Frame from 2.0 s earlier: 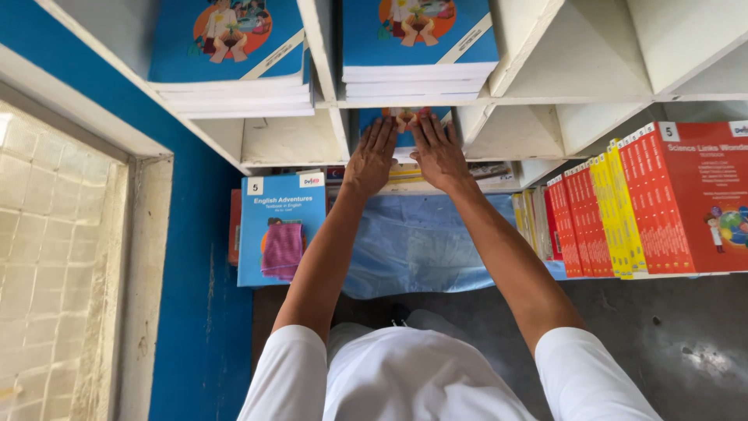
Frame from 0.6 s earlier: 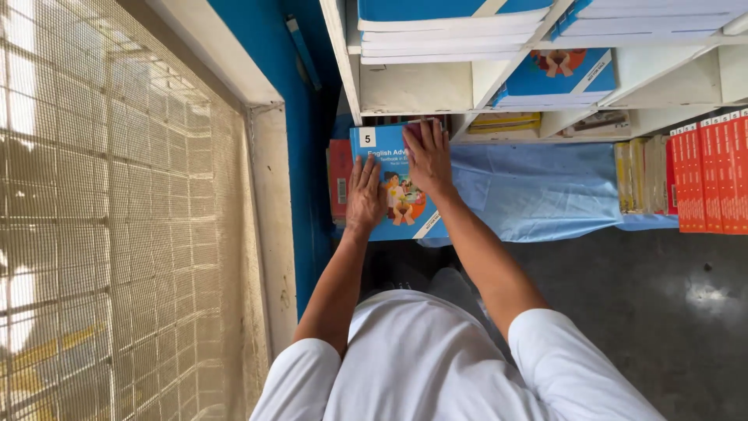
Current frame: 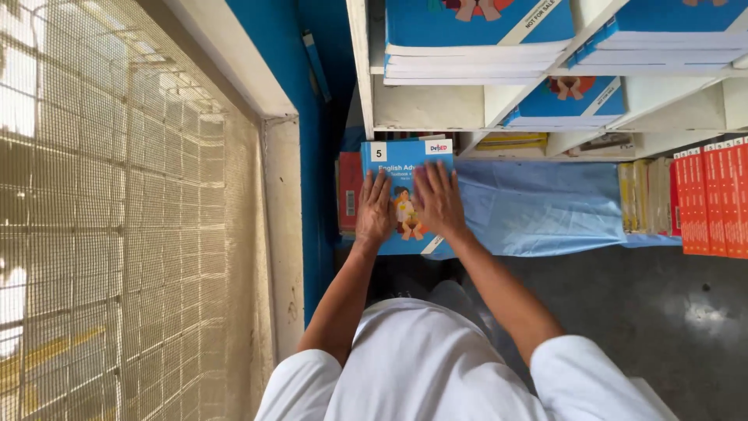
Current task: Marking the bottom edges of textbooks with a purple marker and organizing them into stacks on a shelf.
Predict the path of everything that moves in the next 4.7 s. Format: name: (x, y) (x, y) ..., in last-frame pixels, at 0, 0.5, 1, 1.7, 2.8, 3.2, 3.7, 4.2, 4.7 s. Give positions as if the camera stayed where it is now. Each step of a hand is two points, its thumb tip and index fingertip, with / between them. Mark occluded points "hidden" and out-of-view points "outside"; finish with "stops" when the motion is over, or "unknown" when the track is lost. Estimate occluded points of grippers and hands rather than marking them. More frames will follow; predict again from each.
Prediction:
purple cloth: (430, 185) (410, 221) (416, 211) (426, 196) (417, 185) (415, 243) (410, 184) (387, 187) (416, 251)
blue English Adventures textbook: (408, 196) (407, 196) (410, 199) (414, 205) (404, 213) stops
left hand: (388, 200)/(388, 177) (391, 196)/(382, 176) (379, 192)/(362, 179) (381, 184)/(387, 173) (394, 205)/(392, 179) (393, 203)/(389, 177) (391, 202)/(388, 177) (374, 193)/(358, 172) (403, 279)/(393, 221)
right hand: (411, 197)/(417, 168) (394, 241)/(393, 212) (381, 219)/(379, 191) (412, 209)/(421, 175) (400, 186)/(409, 155) (406, 241)/(408, 210) (397, 186)/(406, 156) (377, 208)/(370, 178) (400, 262)/(406, 216)

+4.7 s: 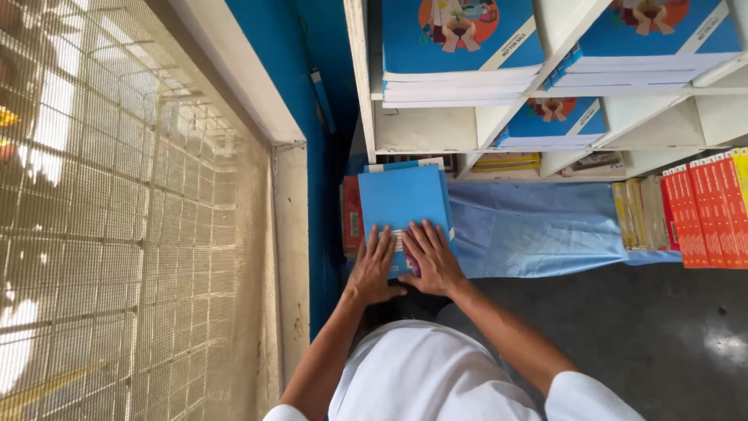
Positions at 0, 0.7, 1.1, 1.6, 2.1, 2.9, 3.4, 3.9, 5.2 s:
purple cloth: (416, 262) (459, 226) (377, 196) (483, 183) (371, 204) (490, 197) (374, 201) (429, 190) (456, 236)
blue English Adventures textbook: (404, 223) (413, 223) (425, 185) (419, 185) (428, 201) (415, 204) (423, 195) (403, 198) (405, 217)
left hand: (404, 290)/(394, 234) (402, 230)/(396, 217) (385, 189)/(382, 177) (388, 180)/(381, 176) (370, 206)/(356, 172) (371, 207)/(365, 205) (384, 213)/(369, 182) (376, 200)/(368, 197) (399, 266)/(397, 205)
right hand: (401, 273)/(406, 229) (449, 235)/(446, 220) (380, 194)/(370, 169) (470, 175)/(476, 148) (369, 203)/(362, 173) (472, 190)/(473, 175) (377, 202)/(370, 179) (426, 192)/(422, 164) (442, 236)/(439, 234)

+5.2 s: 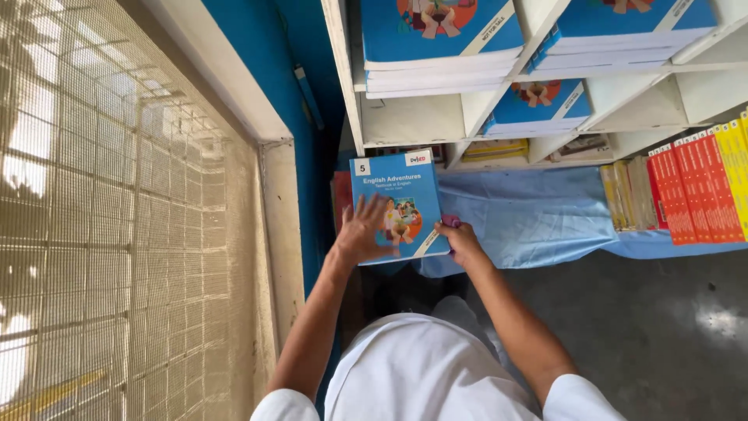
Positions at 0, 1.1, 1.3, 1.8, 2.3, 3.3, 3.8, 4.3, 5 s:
purple cloth: (450, 223) (395, 249) (400, 234) stops
blue English Adventures textbook: (397, 207) (400, 198) (399, 197) (397, 198) (477, 214) (590, 140) (562, 104) (548, 101) (550, 97)
left hand: (394, 255)/(389, 195) (383, 236)/(396, 212) (380, 233)/(394, 209) (377, 229)/(387, 210) (451, 241)/(463, 223) (553, 183)/(568, 162) (524, 141)/(537, 113) (521, 129)/(530, 98) (505, 160)/(517, 132)
right hand: (436, 224)/(433, 223) (388, 265)/(394, 232) (402, 264)/(407, 238) (418, 231)/(407, 213) (495, 240)/(483, 221) (599, 179)/(591, 163) (572, 139)/(566, 112) (555, 128)/(553, 97) (534, 151)/(539, 120)

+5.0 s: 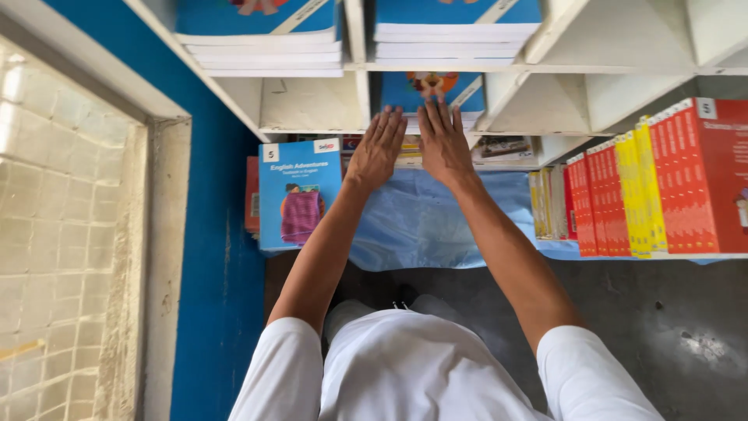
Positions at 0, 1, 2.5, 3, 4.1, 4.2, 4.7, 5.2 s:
purple cloth: (300, 216) (307, 197) (305, 193) (295, 200) (332, 182) (344, 189) (309, 215) (312, 178)
blue English Adventures textbook: (299, 194) (319, 184) (318, 191) (318, 188) (315, 189) (308, 188) (317, 195) (313, 197)
left hand: (391, 146)/(401, 118) (286, 198)/(284, 176) (282, 196)/(280, 180) (276, 193)/(256, 173) (273, 179)/(267, 165) (253, 175)/(244, 156) (290, 192)/(288, 170) (288, 195)/(286, 170)
right hand: (421, 139)/(422, 107) (297, 203)/(298, 184) (290, 194)/(293, 165) (275, 221)/(273, 192) (298, 191)/(304, 164) (310, 193)/(314, 170) (291, 228)/(290, 202) (295, 180)/(303, 151)

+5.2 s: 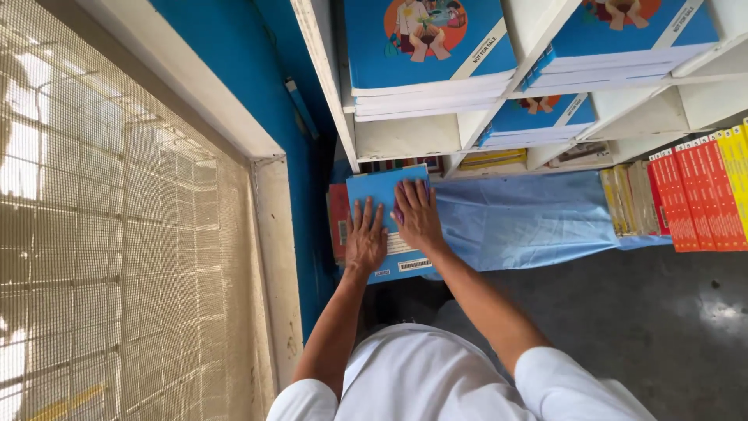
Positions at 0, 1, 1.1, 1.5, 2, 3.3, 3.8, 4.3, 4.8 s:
purple cloth: (402, 208) (382, 216) (380, 216) (415, 280) (444, 266) (351, 239) (393, 238) (469, 218) (336, 242)
blue English Adventures textbook: (392, 225) (397, 227) (395, 228) (395, 228) (395, 247) (413, 218) (394, 222) (392, 219) (384, 212)
left hand: (385, 229)/(380, 204) (388, 250)/(368, 219) (399, 276)/(378, 233) (374, 281)/(382, 257) (386, 251)/(382, 238) (361, 226)/(334, 195) (353, 231)/(348, 224) (350, 225)/(342, 219) (346, 231)/(342, 222)
right hand: (391, 214)/(398, 184) (362, 259)/(356, 226) (375, 229)/(370, 198) (415, 277)/(402, 253) (428, 250)/(425, 234) (353, 225)/(339, 199) (390, 225)/(379, 205) (448, 206)/(447, 195) (343, 225)/(335, 211)

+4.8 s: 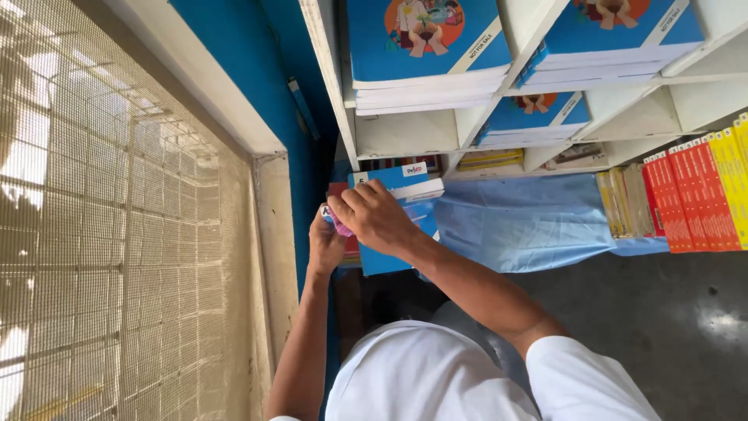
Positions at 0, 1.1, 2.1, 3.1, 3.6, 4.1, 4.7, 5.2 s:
purple cloth: (341, 222) (438, 224) (396, 264) (409, 248) stops
blue English Adventures textbook: (386, 205) (377, 210) (399, 213) (405, 211) (411, 162) (406, 127) (405, 118) (405, 114)
left hand: (349, 222)/(345, 214) (342, 199)/(331, 183) (385, 253)/(396, 228) (390, 252)/(407, 229) (399, 207)/(409, 186) (399, 173)/(400, 144) (389, 142)/(398, 116) (393, 139)/(398, 115)
right hand: (346, 214)/(339, 200) (420, 226)/(422, 219) (394, 258)/(395, 236) (433, 248)/(416, 228) (435, 205)/(419, 188) (418, 175)/(416, 142) (416, 148)/(415, 115) (416, 145)/(415, 114)

